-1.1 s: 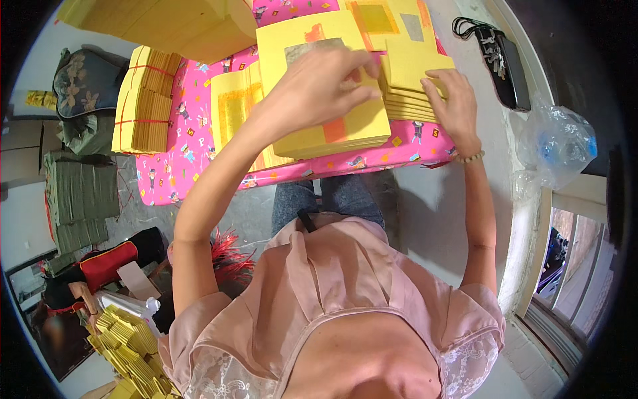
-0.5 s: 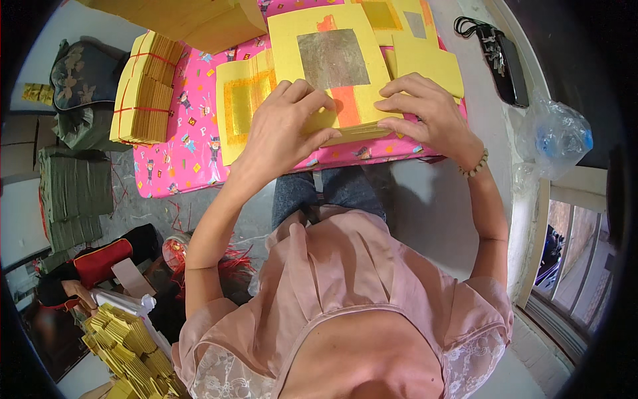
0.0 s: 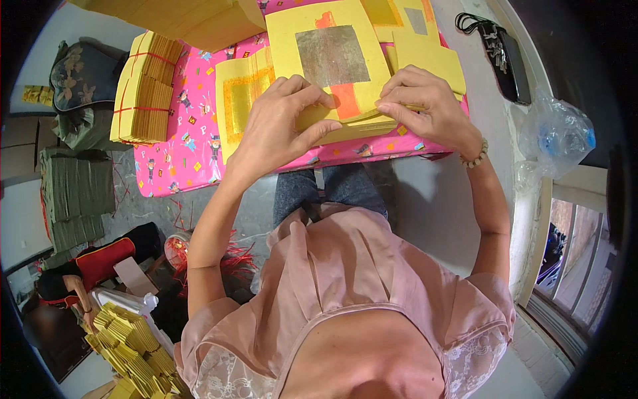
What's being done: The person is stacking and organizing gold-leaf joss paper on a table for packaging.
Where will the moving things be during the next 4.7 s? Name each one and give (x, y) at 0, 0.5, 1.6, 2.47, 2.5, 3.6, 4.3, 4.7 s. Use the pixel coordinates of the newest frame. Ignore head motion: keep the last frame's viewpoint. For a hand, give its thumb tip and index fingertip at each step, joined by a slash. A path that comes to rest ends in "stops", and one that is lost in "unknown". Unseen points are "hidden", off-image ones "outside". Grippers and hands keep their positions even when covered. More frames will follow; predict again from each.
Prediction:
yellow joss paper sheaf with silver foil square: (331, 60) (330, 60) (330, 39) (326, 30) (325, 30) (316, 29) (318, 26) (321, 18)
left hand: (336, 127)/(326, 105) (336, 124)/(327, 105) (332, 82)/(342, 55) (346, 73)/(335, 26) (346, 73)/(335, 26) (344, 71)/(333, 29) (341, 69)/(330, 27) (323, 45)/(328, 17)

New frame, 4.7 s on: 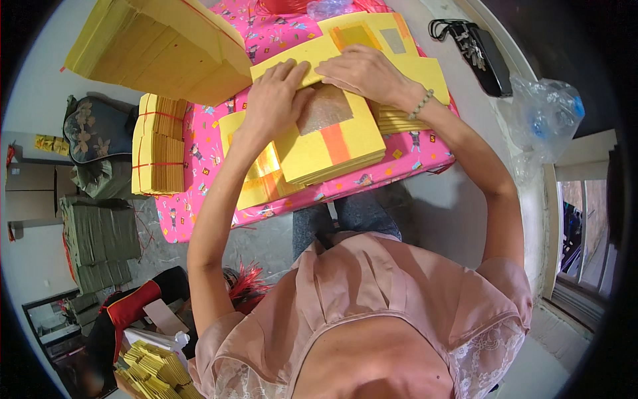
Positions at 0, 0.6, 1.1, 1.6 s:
yellow joss paper sheaf with silver foil square: (301, 64) (402, 64) (403, 91) (400, 92)
left hand: (308, 90)/(306, 62) (390, 78)/(408, 59) (396, 120)/(401, 90) (398, 123)/(397, 94)
right hand: (329, 87)/(322, 70) (429, 71)/(430, 61) (429, 99)/(432, 84) (408, 104)/(409, 80)

